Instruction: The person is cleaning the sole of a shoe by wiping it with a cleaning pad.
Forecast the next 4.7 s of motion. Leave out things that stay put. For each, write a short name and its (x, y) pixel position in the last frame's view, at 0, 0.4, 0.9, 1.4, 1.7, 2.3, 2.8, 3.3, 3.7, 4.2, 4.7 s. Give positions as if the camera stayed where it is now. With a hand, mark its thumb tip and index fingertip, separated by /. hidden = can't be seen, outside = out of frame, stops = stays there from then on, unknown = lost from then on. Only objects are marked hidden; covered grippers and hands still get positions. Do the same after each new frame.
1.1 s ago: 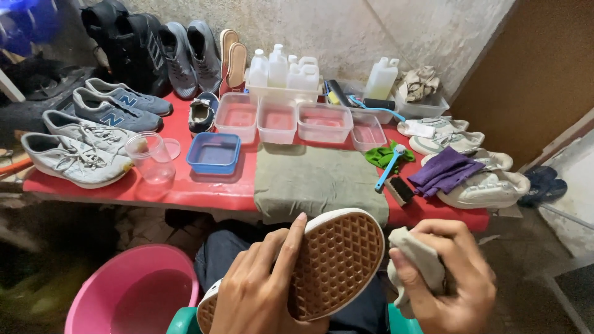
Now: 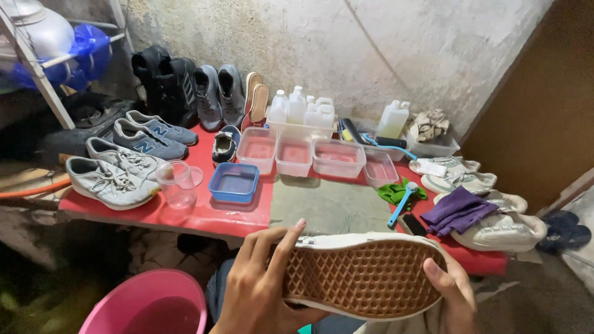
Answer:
sneaker with brown waffle sole: (342, 277) (347, 316) (329, 327) outside outside outside outside outside outside outside outside
gray-beige cleaning pad: (418, 324) (414, 300) outside outside outside outside outside outside outside outside outside
left hand: (337, 300)/(301, 223) outside/(349, 267) (323, 298)/(326, 237) (344, 301)/(353, 303) (359, 314)/(359, 322) (360, 316)/(334, 328) (357, 315)/(344, 322) (337, 309)/(351, 316) (338, 310)/(353, 317) (339, 311)/(355, 320) (339, 308)/(356, 314)
right hand: (429, 258)/(407, 242) (412, 319)/(395, 300) outside (405, 332)/outside outside outside outside outside outside outside outside

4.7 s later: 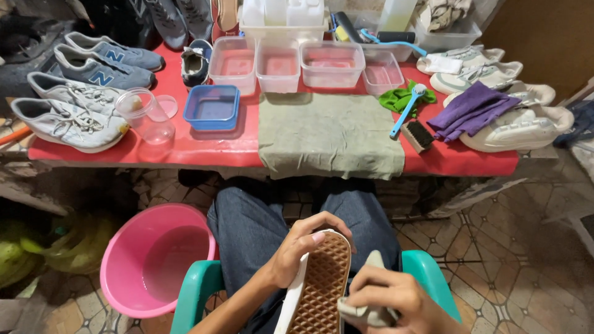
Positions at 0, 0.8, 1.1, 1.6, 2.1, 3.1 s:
gray-beige cleaning pad: (368, 306) (374, 244) (373, 255) (370, 256) (363, 246) (375, 246)
left hand: (325, 236)/(347, 238) (312, 237)/(336, 229) (310, 239)/(327, 229) (313, 240)/(329, 230) (317, 240)/(330, 229) (320, 238)/(328, 229)
right hand: (348, 313)/(349, 300) (352, 250)/(354, 240) (355, 260)/(355, 248) (352, 266)/(350, 253) (348, 255)/(348, 250) (357, 255)/(350, 248)

